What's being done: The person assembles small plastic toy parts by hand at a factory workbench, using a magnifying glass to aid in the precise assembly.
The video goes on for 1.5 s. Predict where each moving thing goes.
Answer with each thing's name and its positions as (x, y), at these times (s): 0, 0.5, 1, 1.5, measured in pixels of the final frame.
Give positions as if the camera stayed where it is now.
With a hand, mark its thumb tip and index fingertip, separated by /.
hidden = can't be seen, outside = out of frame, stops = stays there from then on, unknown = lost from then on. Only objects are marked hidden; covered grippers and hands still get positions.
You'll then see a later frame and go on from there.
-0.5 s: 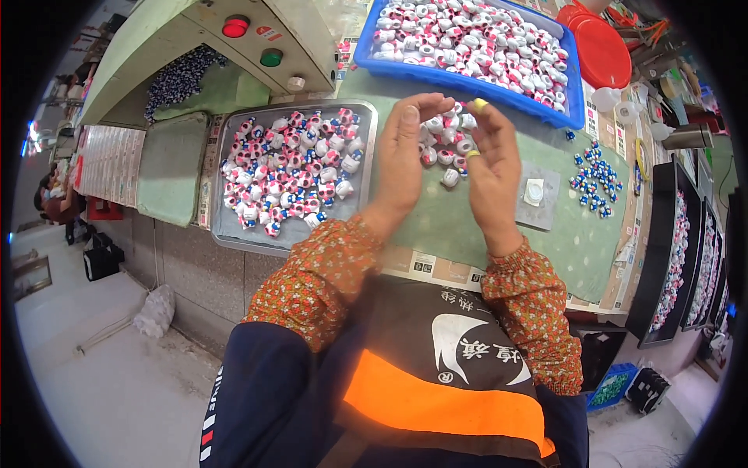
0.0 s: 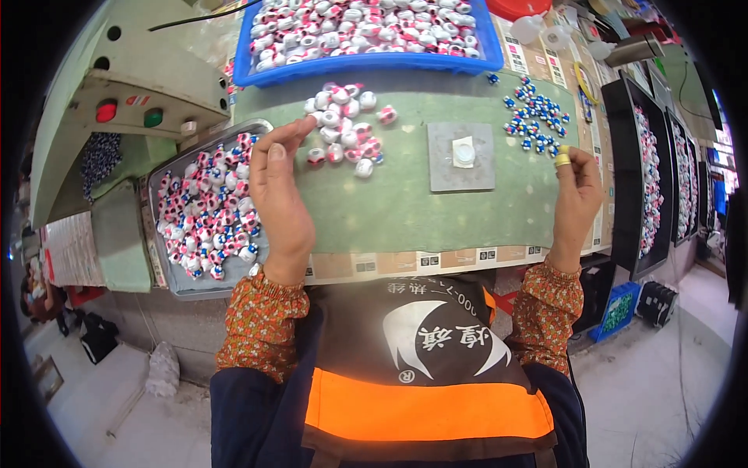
white toy head: (317, 119) (294, 135) stops
left hand: (276, 146)/(295, 125) (268, 179)/(280, 162) (355, 176)/(352, 167) (370, 180)/(371, 157)
right hand: (561, 160)/(564, 149) (536, 157)/(531, 141) (534, 154)/(534, 139) (531, 162)/(530, 149)

